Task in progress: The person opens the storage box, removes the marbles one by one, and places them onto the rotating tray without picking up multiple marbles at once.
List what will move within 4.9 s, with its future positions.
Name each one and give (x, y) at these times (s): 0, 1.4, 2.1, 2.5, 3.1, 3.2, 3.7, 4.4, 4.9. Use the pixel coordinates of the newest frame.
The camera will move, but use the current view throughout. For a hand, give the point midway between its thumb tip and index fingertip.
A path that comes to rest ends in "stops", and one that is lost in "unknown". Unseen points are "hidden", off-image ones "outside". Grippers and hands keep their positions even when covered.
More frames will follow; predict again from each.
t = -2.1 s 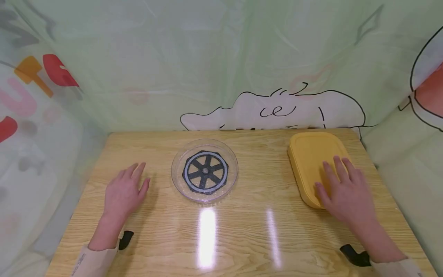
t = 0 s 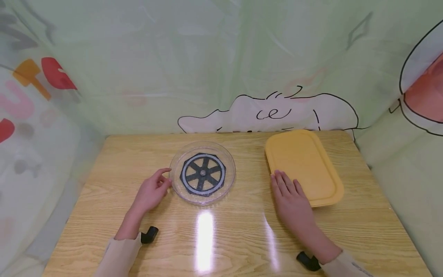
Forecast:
yellow storage box: (300, 173) (279, 174) stops
yellow box lid: (304, 168) (281, 168) (279, 169) (279, 167) (282, 164) (284, 163) (302, 153) (327, 163) (337, 170)
right hand: (285, 185) (264, 183) (261, 187) (263, 183) (274, 174) (277, 172) (317, 161) (365, 160) (380, 171)

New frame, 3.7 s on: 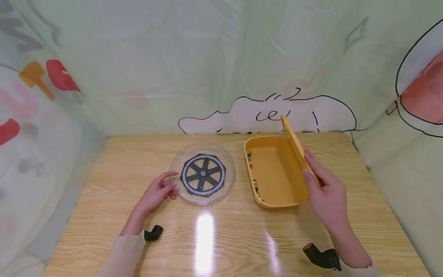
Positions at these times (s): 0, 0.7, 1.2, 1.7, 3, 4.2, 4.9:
yellow box lid: (300, 154) (325, 164) (335, 171) (333, 178) stops
right hand: (314, 162) (362, 162) (377, 172) (375, 184) (323, 157) (268, 149) (265, 148)

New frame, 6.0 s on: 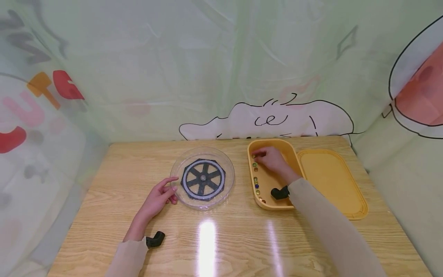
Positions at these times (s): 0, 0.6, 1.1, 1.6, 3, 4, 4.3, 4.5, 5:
blue marble: (255, 159) (256, 154) (257, 148) (233, 154) (199, 205) stops
right hand: (263, 157) (265, 151) (264, 146) (243, 155) (226, 167) (259, 151) (264, 152) (264, 154) (261, 159)

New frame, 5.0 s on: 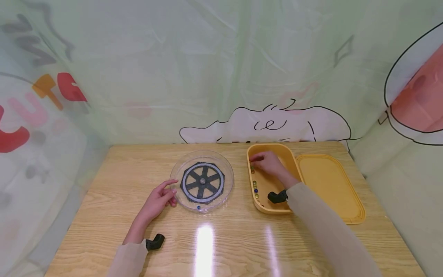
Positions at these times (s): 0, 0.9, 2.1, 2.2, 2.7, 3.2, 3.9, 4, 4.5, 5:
yellow-green marble: (252, 165) (253, 165) (232, 164) (227, 167) (212, 176) (203, 187) stops
right hand: (260, 162) (261, 163) (241, 164) (236, 167) (221, 176) (222, 176) (242, 161) (245, 159) (262, 155) (261, 162)

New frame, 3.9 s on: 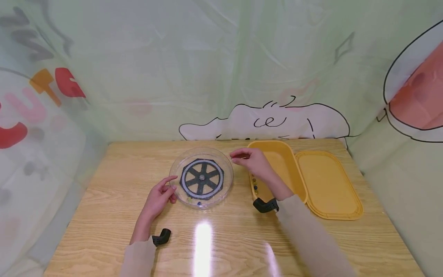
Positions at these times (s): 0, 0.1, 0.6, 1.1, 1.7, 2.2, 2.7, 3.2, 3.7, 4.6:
green marble: (253, 166) (253, 166) (253, 166) (251, 163) (252, 162) (253, 160) (256, 149) (240, 153) (223, 166) (210, 177)
right hand: (241, 158) (245, 156) (262, 152) (261, 160) (261, 164) (262, 158) (264, 150) (250, 155) (232, 166) (219, 176)

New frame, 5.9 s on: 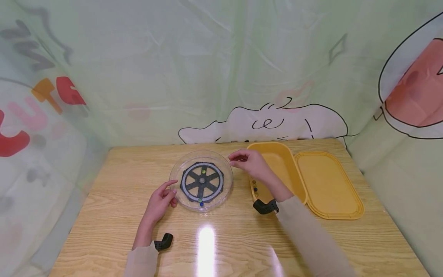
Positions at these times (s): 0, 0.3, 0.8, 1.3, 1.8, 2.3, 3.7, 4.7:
red-brown marble: (253, 177) (253, 177) (253, 177) (253, 177) (253, 175) (253, 172) (231, 167) (209, 196)
right hand: (240, 161) (249, 156) (260, 158) (261, 170) (262, 174) (262, 172) (241, 166) (226, 177)

